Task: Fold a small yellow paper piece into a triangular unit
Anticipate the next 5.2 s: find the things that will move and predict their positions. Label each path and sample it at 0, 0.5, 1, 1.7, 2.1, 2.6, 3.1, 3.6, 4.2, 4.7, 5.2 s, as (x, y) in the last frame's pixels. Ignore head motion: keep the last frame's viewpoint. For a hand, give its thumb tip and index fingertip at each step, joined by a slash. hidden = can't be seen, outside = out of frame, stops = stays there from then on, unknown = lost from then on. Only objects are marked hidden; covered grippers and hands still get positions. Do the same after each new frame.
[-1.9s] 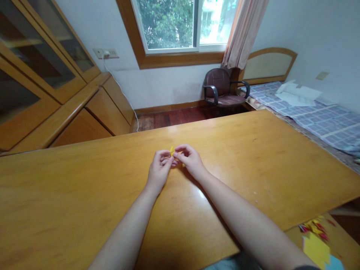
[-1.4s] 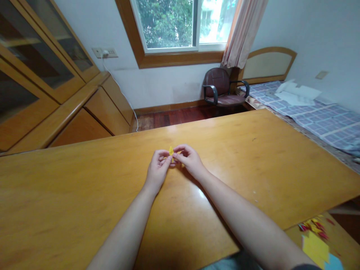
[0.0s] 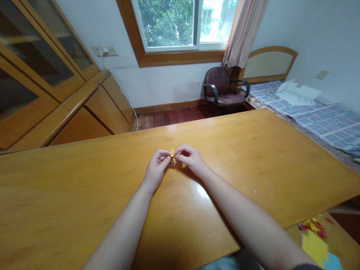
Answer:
left hand: (173, 157)/(170, 155) (173, 158)/(170, 155) (173, 157)/(169, 154) (174, 156)/(168, 150) (172, 155)/(168, 150) (171, 154)/(167, 148) (170, 154)/(168, 150) (171, 155)/(171, 154) (172, 155)/(172, 156) (172, 155)/(172, 157) (173, 157)/(172, 160)

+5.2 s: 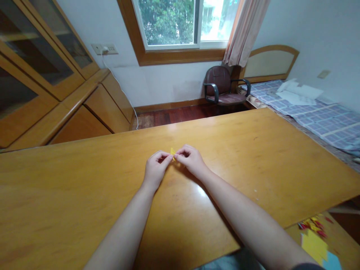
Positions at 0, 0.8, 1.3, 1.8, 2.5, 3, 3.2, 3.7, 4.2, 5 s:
left hand: (173, 156)/(172, 159) (172, 154)/(172, 155) (173, 154)/(172, 152) (171, 154)/(172, 153) (174, 156)/(172, 153) (173, 155)/(169, 153) (174, 155)/(169, 152) (174, 156)/(172, 153) (172, 154)/(170, 154) (174, 155)/(173, 155)

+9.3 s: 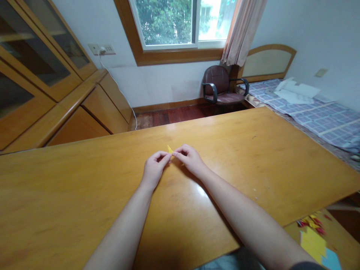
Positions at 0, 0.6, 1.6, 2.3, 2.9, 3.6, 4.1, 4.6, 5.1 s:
left hand: (172, 155)/(171, 158) (172, 156)/(172, 159) (173, 155)/(173, 156) (172, 155)/(172, 158) (171, 155)/(170, 150) stops

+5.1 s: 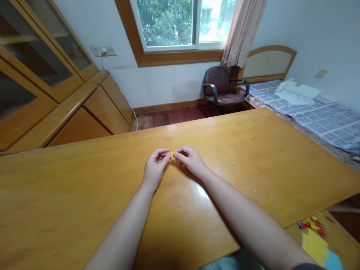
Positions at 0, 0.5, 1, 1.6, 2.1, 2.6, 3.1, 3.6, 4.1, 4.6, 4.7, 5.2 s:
left hand: (171, 155)/(169, 152) (171, 155)/(168, 152) (172, 155)/(171, 156) (172, 157)/(171, 159) (171, 156)/(170, 158) (171, 155)/(172, 155) (170, 156)/(174, 152) (170, 156)/(172, 153) (167, 154)/(167, 149) stops

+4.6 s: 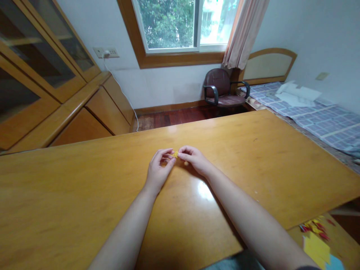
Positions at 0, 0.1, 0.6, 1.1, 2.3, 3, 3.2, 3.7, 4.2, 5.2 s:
left hand: (175, 158)/(173, 151) (175, 159)/(173, 152) (176, 160)/(171, 150) (176, 159)/(171, 148) (174, 159)/(176, 157) (173, 160)/(176, 157) (173, 159)/(177, 156) (174, 160)/(178, 155) (173, 160)/(177, 156) (174, 159)/(175, 158)

